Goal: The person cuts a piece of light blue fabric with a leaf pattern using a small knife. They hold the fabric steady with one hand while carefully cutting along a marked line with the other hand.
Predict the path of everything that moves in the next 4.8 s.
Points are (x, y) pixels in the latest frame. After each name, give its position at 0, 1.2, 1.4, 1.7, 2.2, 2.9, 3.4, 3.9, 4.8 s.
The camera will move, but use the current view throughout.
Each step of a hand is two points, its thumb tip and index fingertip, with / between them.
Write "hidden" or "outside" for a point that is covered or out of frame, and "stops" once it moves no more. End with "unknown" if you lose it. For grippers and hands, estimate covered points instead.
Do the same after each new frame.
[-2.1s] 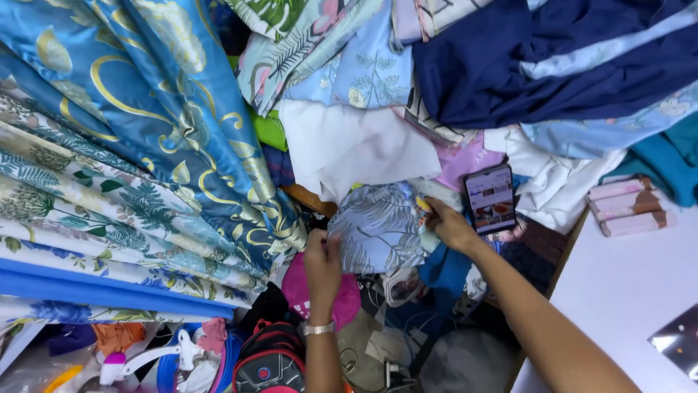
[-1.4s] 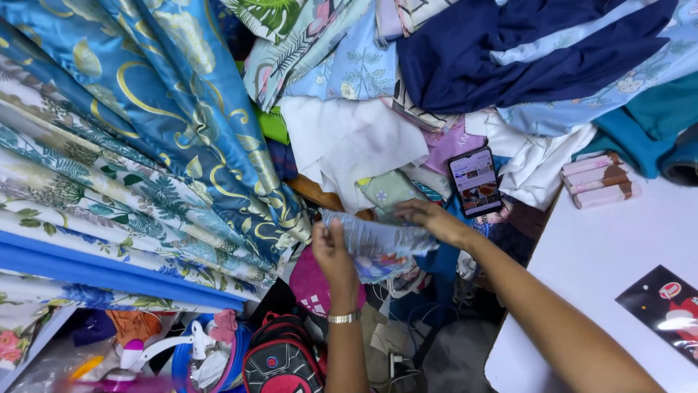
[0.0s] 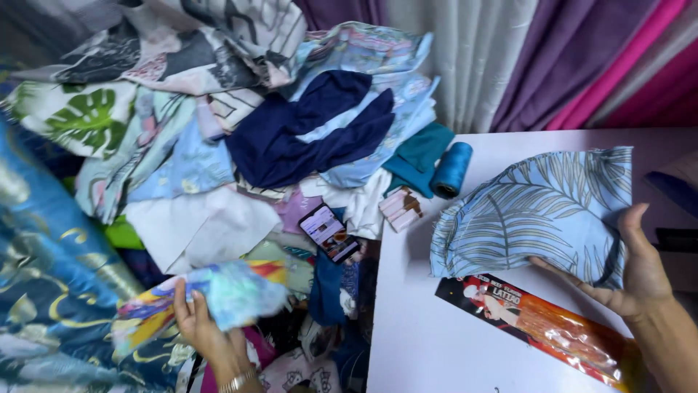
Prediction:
light blue leaf-patterned fabric: (537, 216) (556, 238) (556, 238) (556, 238) (567, 257) (533, 302) (531, 340) (521, 302) (518, 304)
colorful cartoon-print fabric: (207, 300) (259, 255) (258, 253) (267, 261) stops
red and black snack packet: (540, 325) (525, 354) (540, 357) (618, 318) (635, 228) stops
left hand: (198, 290)/(179, 280) (288, 240)/(288, 233) (294, 246)/(285, 239) (348, 259)/(351, 258) (498, 278)/(484, 260) (517, 337)/(512, 333) (354, 279)/(350, 274) (357, 273)/(350, 265) (415, 295)/(421, 279)
right hand: (642, 199)/(567, 198) (552, 386)/(564, 356) outside/(584, 361) (660, 357)/(665, 327) (549, 315)/(540, 296) (569, 329)/(556, 327) (691, 328)/(682, 331) (684, 303)/(687, 269) (547, 328)/(546, 298)

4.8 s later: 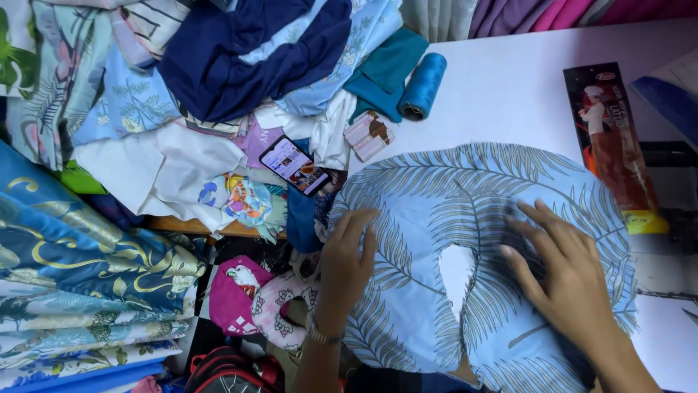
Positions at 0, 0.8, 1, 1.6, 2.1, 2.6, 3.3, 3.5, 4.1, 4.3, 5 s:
light blue leaf-patterned fabric: (480, 235) (467, 230) (471, 237) (470, 231) (485, 167) (470, 218) (470, 219) (471, 221) (467, 217) (465, 221) (486, 225)
left hand: (376, 230)/(382, 213) (364, 187)/(360, 171) (367, 186)/(354, 169) (367, 176)/(362, 170) (295, 199)/(317, 209) (350, 270)/(368, 266) (369, 284)/(388, 276) (360, 289)/(382, 280) (496, 335)/(490, 280) (486, 334)/(467, 273) (456, 315)/(442, 268)
right hand: (507, 256)/(510, 227) (551, 191)/(553, 172) (541, 163)/(547, 141) (537, 161)/(554, 149) (674, 193)/(670, 165) (563, 303)/(556, 288) (568, 317)/(562, 298) (572, 320)/(559, 300) (504, 334)/(492, 306) (514, 333)/(499, 310) (545, 318)/(535, 302)

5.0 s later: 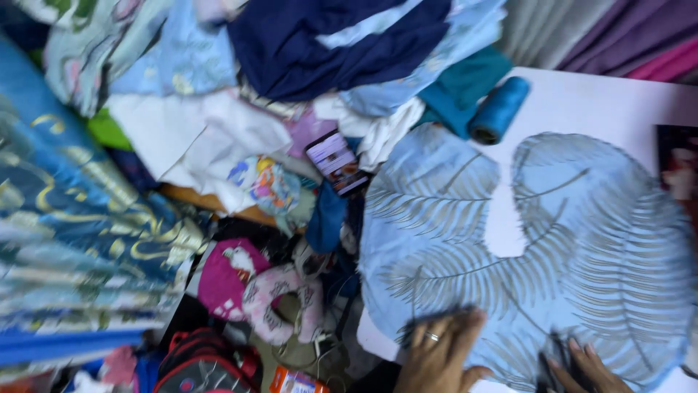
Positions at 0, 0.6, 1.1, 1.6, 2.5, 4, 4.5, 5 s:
light blue leaf-patterned fabric: (523, 271) (515, 280) (508, 290) (517, 287) (506, 289) (497, 282) (503, 290) (502, 296)
left hand: (492, 369)/(481, 313) (485, 345)/(477, 294) (482, 354)/(474, 308) (484, 347)/(475, 305) (475, 354)/(462, 306) outside outside outside
right hand: (559, 377)/(552, 359) (560, 381)/(550, 353) outside/(532, 370) (572, 384)/(558, 361) (560, 392)/(556, 364) outside outside outside

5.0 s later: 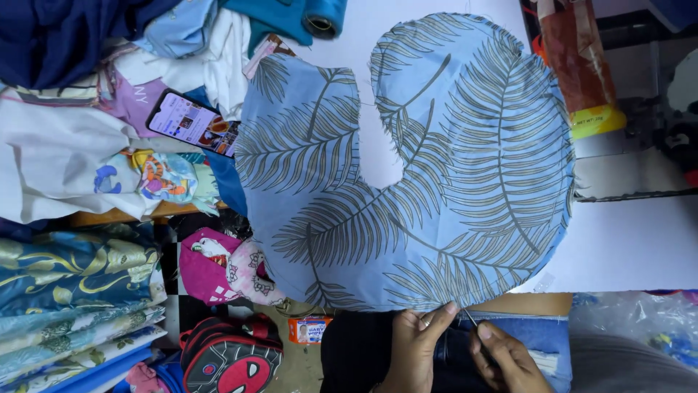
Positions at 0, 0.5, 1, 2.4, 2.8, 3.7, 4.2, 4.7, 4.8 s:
light blue leaf-patterned fabric: (406, 199) (410, 204) (408, 206) (405, 206) (402, 206) (402, 211) (400, 212) stops
small light blue thread snips: (476, 325) (477, 328) (475, 328) (496, 344) (492, 338) (500, 341) (505, 337) (511, 344) (511, 342)
left hand: (457, 304)/(437, 326) (468, 312)/(454, 307) (466, 311)/(460, 297) (468, 307)/(457, 283) (470, 308)/(458, 279) (479, 310)/(468, 284) (478, 309)/(459, 273) (480, 312)/(475, 291) (478, 312)/(468, 283)
right hand: (483, 324)/(472, 353) (480, 322)/(480, 353) (477, 325)/(482, 358) (492, 327)/(490, 358) (491, 327)/(489, 356) (499, 328)/(498, 359) (504, 327)/(503, 358) (509, 332)/(507, 361) (510, 330)/(508, 359)

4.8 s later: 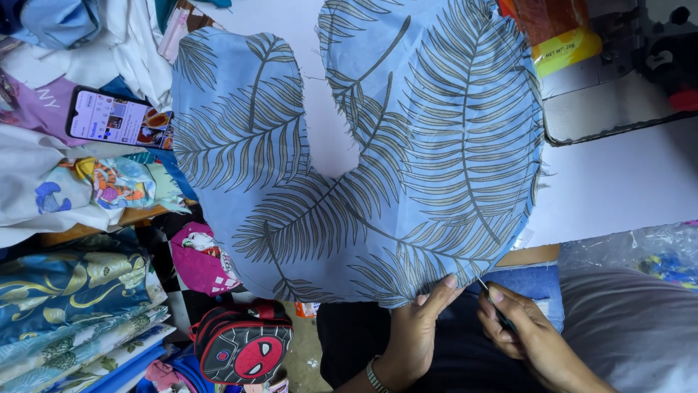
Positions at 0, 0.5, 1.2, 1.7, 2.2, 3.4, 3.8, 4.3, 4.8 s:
light blue leaf-patterned fabric: (360, 189) (361, 191) (358, 194) (358, 193) (356, 193) stops
small light blue thread snips: (493, 302) (495, 304) (496, 303) (501, 303) (515, 303) (506, 305) (503, 301) (490, 312) (494, 306)
left hand: (453, 281)/(442, 251) (457, 282)/(434, 248) (454, 287)/(434, 253) (448, 292)/(437, 268) (448, 287)/(452, 278) (430, 295)/(430, 282) (413, 294)/(371, 265) (392, 298)/(369, 274) (447, 291)/(450, 297)
right hand: (490, 291)/(492, 319) (491, 292)/(495, 322) (491, 292)/(500, 323) (492, 289)/(507, 320) (507, 294)/(524, 325) (493, 291)/(510, 322) (495, 288)/(513, 319) (482, 298)/(488, 329) (487, 291)/(484, 321)

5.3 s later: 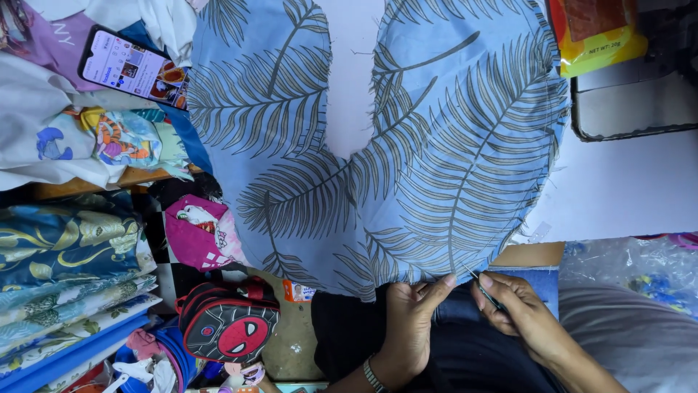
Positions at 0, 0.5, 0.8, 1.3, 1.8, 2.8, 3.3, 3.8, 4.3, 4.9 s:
left hand: (456, 277)/(459, 265) (455, 277)/(457, 280) (454, 276)/(458, 269) (452, 276)/(455, 264) (458, 283)/(463, 280) (465, 272)/(458, 246) (466, 272)/(456, 243) (462, 269)/(455, 245) (455, 272)/(445, 245) (464, 269)/(462, 264)
right hand: (479, 276)/(483, 309) (476, 277)/(480, 310) (476, 279)/(482, 312) (484, 282)/(486, 313) (484, 273)/(497, 305) (484, 279)/(502, 312) (485, 281)/(502, 314) (486, 284)/(505, 318) (488, 278)/(504, 309) (493, 287)/(511, 320)

